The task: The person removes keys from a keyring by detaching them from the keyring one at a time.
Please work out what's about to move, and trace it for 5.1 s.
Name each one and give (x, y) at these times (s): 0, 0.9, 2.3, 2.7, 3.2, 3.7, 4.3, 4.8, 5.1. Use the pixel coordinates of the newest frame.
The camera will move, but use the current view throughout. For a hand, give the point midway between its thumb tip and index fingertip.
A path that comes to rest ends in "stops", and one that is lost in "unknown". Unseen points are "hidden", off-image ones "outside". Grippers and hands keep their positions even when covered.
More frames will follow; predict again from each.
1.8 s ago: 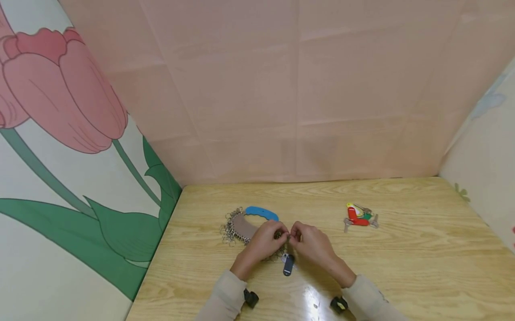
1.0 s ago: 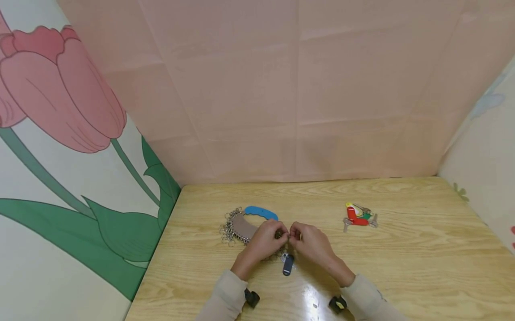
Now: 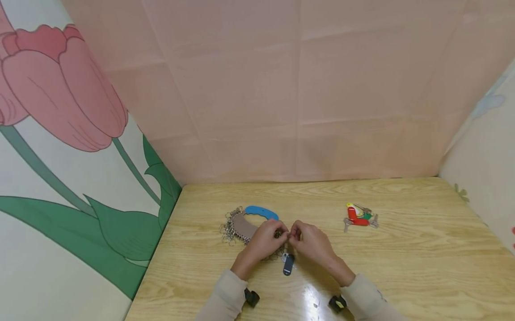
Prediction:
right hand: (301, 238) (301, 237) (300, 237) (300, 236) (301, 237) (301, 236) (303, 234) (306, 230) (308, 228)

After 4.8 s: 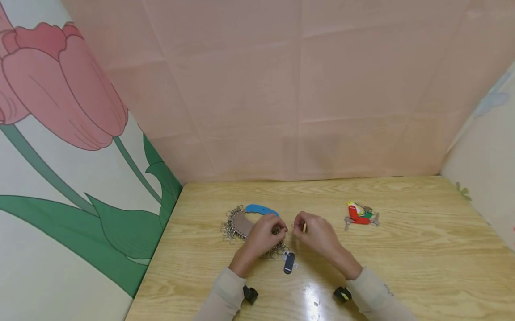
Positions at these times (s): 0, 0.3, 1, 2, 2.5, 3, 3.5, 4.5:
key with green tag: (294, 234) (295, 233) (301, 229) (310, 223) (315, 220) (320, 217) (325, 215) (337, 213)
left hand: (295, 231) (294, 230) (292, 229) (290, 228) (287, 228) (286, 228) (285, 230) (283, 231)
right hand: (307, 229) (308, 227) (314, 223) (323, 215) (328, 212) (332, 209) (338, 206) (351, 206)

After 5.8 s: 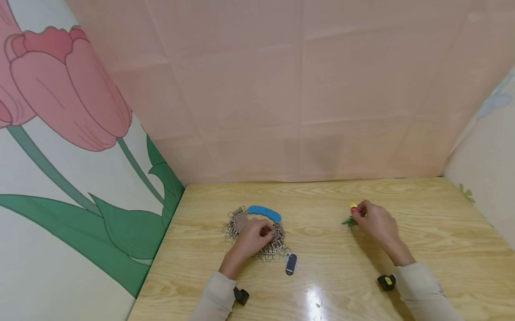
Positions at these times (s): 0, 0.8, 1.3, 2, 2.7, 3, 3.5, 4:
left hand: (284, 233) (284, 233) (284, 233) (283, 232) (283, 232) (285, 234) (292, 242) (297, 247)
right hand: (365, 214) (371, 219) (371, 218) (372, 216) (362, 215) (356, 216) (348, 222) (336, 230)

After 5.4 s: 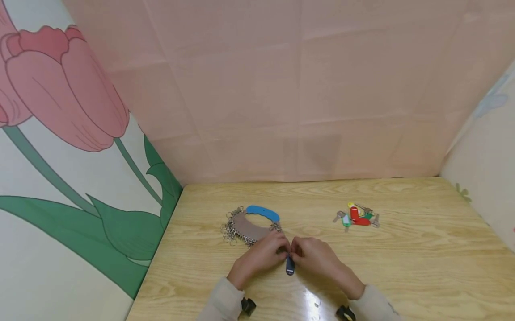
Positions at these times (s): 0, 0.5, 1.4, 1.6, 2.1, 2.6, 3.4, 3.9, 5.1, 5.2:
key with black tag: (290, 265) (292, 261) (292, 257) (293, 257) (293, 256) (295, 254) (295, 250) (294, 245) stops
left hand: (299, 255) (300, 249) (299, 243) (298, 244) stops
right hand: (302, 256) (301, 253) (301, 248) (301, 246) (301, 244) (302, 243) (303, 240) (302, 238) (299, 241) (299, 243)

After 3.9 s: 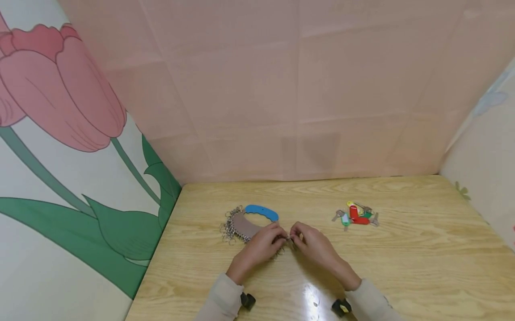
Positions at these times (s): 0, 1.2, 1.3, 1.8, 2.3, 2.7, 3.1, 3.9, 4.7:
key with black tag: (293, 244) (290, 246) (290, 246) (288, 244) (290, 238) (287, 231) (289, 236) stops

